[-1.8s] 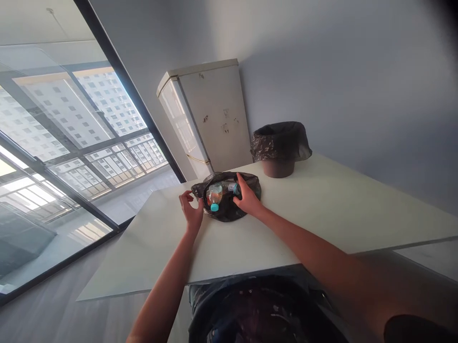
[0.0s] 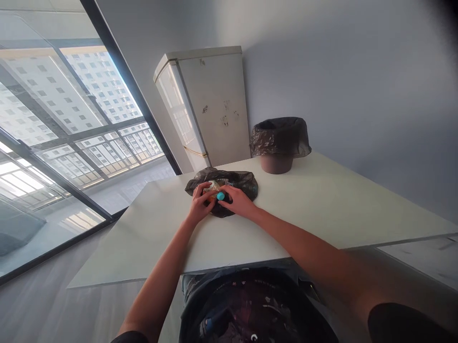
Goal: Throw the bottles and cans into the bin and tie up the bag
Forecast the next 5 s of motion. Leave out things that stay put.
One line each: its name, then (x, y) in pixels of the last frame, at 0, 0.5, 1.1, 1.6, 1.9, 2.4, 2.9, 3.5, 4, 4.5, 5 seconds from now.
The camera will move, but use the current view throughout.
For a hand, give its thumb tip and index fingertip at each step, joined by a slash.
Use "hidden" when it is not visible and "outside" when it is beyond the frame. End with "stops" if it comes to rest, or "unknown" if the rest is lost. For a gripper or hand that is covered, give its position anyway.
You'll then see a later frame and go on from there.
small clear bottle with teal cap: (215, 190) (219, 187) (225, 183) (208, 178) (160, 173) (164, 184) stops
left hand: (215, 200)/(218, 193) (213, 198)/(213, 184) (213, 195)/(210, 182) (207, 191)/(198, 179) (175, 186)/(158, 183) (175, 195)/(165, 193) (177, 197)/(163, 195) (177, 198)/(165, 197) (172, 190)/(169, 190) (206, 205)/(215, 196) (211, 207)/(215, 192)
right hand: (220, 202)/(218, 193) (224, 200)/(224, 193) (243, 178)/(243, 174) (239, 178)/(236, 176) (227, 192)/(235, 200) (229, 198)/(221, 188) (227, 201)/(223, 196) (224, 209)/(222, 209) (223, 214)/(226, 217) (227, 226)/(229, 230) (221, 219)/(231, 220)

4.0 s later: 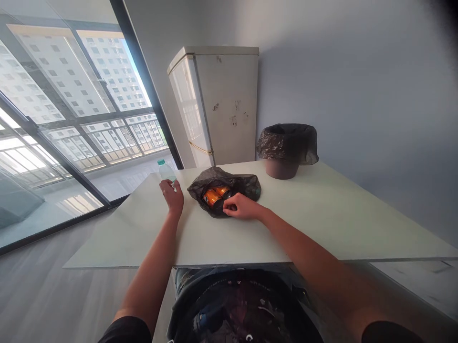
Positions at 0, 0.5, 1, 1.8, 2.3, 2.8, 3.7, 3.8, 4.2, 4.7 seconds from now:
black plastic bag: (225, 189) (230, 190) (230, 191) (231, 190) (232, 194) stops
orange soda can: (211, 197) (214, 197) (215, 197) (186, 179) (191, 184) (193, 183) (197, 182) stops
left hand: (175, 183)/(173, 183) (208, 201)/(218, 194) (212, 204)/(218, 189) (189, 180)/(181, 179) (196, 186)/(186, 182) unknown
right hand: (225, 212)/(227, 215) (227, 224)/(229, 228) (223, 216)/(232, 218) (247, 190)/(246, 184) (250, 188)/(248, 187) (245, 188)/(243, 184) (247, 185)/(241, 178) (248, 184)/(245, 177) (253, 184)/(257, 181) (258, 178)/(261, 176)

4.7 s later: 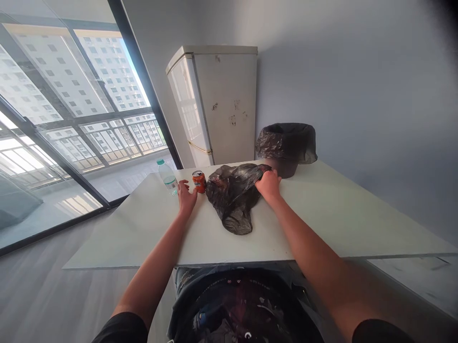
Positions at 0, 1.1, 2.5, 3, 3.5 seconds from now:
black plastic bag: (235, 194) (227, 201) (234, 205) (234, 206) (238, 206)
large clear bottle with teal cap: hidden (257, 191) (146, 199) (144, 202) (146, 204)
left hand: (195, 190)/(188, 183) (227, 211)/(231, 210) (163, 207)/(147, 202) (159, 209)/(131, 205) (232, 204)/(228, 187)
right hand: (257, 177)/(260, 175) (290, 152)/(273, 163) (242, 186)/(246, 198) (248, 201)/(255, 204) (244, 193)/(236, 193)

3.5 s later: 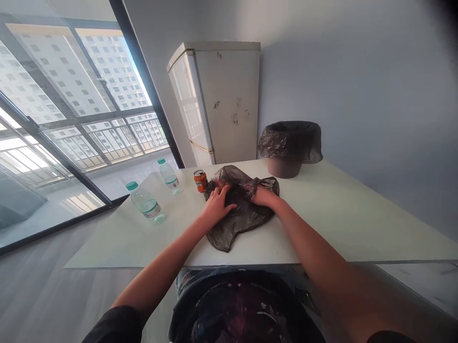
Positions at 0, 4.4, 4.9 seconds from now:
black plastic bag: (240, 207) (264, 208) (257, 207)
left hand: (234, 205)/(230, 188) (237, 201)/(238, 196) (227, 194)/(231, 187)

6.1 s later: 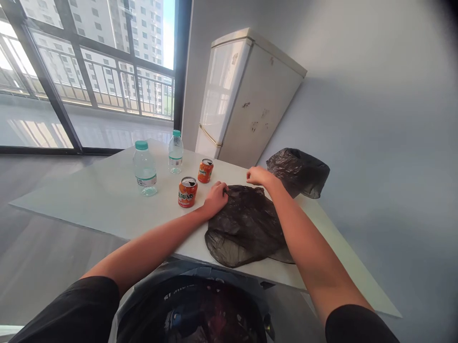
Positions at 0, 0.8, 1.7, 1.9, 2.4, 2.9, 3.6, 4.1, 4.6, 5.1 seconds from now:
black plastic bag: (243, 225) (239, 230) (233, 234) (236, 220) (287, 173) (239, 220) (236, 209) (247, 200) (249, 202) (244, 188)
left hand: (224, 194)/(228, 193) (246, 199)/(238, 178) (247, 199)/(244, 202) (252, 208)/(248, 215) (242, 217)/(250, 206) (251, 212)/(254, 211) (241, 188)/(248, 213) (241, 218)/(248, 217) (240, 222)/(239, 216) (240, 208)/(235, 205)
right hand: (248, 185)/(247, 183) (237, 193)/(233, 196) (224, 185)/(227, 199) (249, 157)/(246, 177) (358, 85)/(328, 129) (240, 152)/(243, 165) (248, 194)/(245, 197) (261, 174)/(266, 172) (259, 174)/(261, 181) (256, 205)/(238, 196)

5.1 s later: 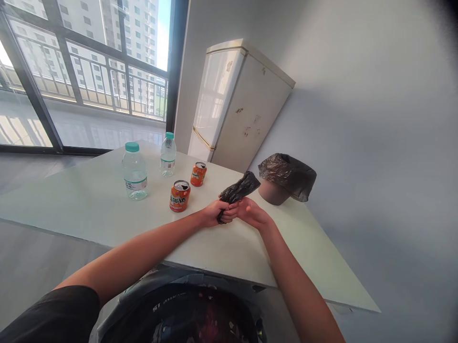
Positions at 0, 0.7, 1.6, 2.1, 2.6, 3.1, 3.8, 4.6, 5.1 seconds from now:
black plastic bag: (237, 192) (234, 210) (232, 206) (232, 195) (243, 194) (245, 197) (251, 198) (310, 246) (308, 249)
left hand: (233, 212)/(228, 208) (241, 217)/(243, 216) (232, 189)/(224, 210) (235, 196)/(228, 205) (235, 197)/(231, 206) (236, 202)/(230, 209) (229, 204)/(227, 207) (233, 215)/(232, 218) (233, 217)/(231, 220)
right hand: (248, 209)/(231, 200) (241, 183)/(243, 197) (223, 211)/(228, 205) (246, 188)/(239, 183) (244, 189)/(244, 191) (242, 194)/(244, 195) (253, 193)/(254, 193) (297, 252)/(297, 239) (308, 224)/(309, 219)

